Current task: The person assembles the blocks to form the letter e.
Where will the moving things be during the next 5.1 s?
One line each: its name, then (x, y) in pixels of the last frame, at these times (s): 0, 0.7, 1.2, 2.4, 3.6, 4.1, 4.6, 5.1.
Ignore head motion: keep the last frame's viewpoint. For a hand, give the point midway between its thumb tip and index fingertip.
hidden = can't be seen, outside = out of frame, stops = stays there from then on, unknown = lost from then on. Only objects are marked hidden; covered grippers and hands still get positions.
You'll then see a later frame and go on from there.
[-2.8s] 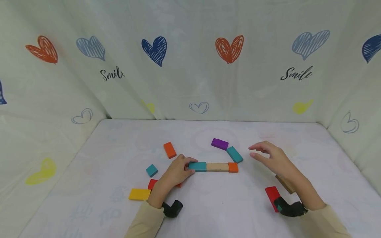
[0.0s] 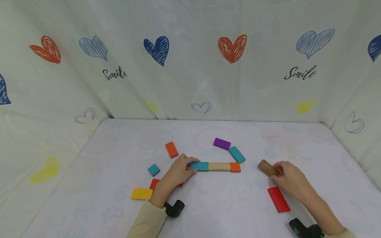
brown wood-grain block: (269, 169) (243, 146) (223, 142) (204, 144) (204, 144) stops
right hand: (274, 175) (246, 150) (225, 144) (205, 142) (206, 145) (206, 142) stops

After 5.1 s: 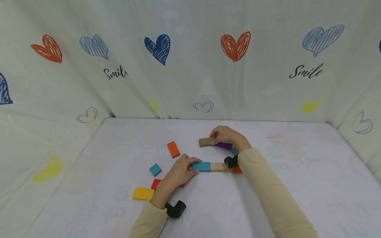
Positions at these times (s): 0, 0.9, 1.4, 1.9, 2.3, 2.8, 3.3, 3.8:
left hand: (199, 168) (198, 168) (198, 168) (198, 168) (197, 168) (195, 167) (188, 159) (173, 150)
right hand: (209, 142) (212, 135) (223, 156) (226, 169) stops

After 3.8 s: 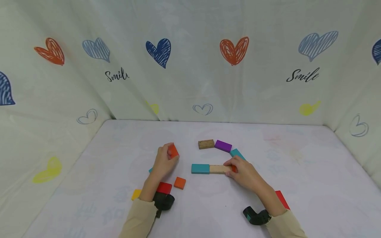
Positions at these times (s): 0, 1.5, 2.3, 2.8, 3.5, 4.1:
orange rectangular block: (173, 151) (175, 150) (184, 149) (189, 149) (191, 151) (192, 151)
left hand: (173, 151) (170, 152) (180, 149) (182, 151) (185, 154) (186, 157)

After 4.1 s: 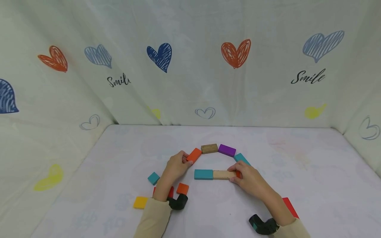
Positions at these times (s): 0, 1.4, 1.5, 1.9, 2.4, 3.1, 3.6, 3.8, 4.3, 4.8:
left hand: (189, 162) (190, 160) (190, 160) (189, 160) (189, 160) (172, 148) (162, 176) (162, 188) (162, 193) (161, 195)

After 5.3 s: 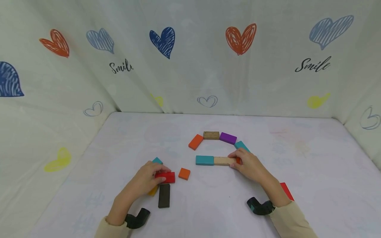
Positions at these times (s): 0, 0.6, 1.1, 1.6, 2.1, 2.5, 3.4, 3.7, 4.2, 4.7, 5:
red rectangular block: (166, 178) (166, 165) (178, 157) (187, 157) (189, 157) stops
left hand: (164, 178) (163, 165) (174, 156) (183, 155) (185, 156) (186, 155) (187, 155) (186, 155) (186, 155) (183, 154) (179, 152)

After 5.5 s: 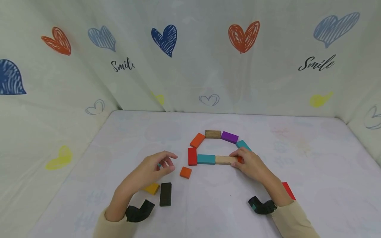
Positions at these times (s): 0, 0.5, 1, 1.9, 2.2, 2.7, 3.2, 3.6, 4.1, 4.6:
dark brown block: (166, 194) (166, 194) (166, 196) (179, 193) (195, 187) (198, 180) (199, 179) (199, 178) (200, 176) (200, 175)
left hand: (173, 166) (166, 190) (162, 193) (173, 195) (188, 188) (193, 180) (193, 176) (194, 177) (196, 175) (195, 174)

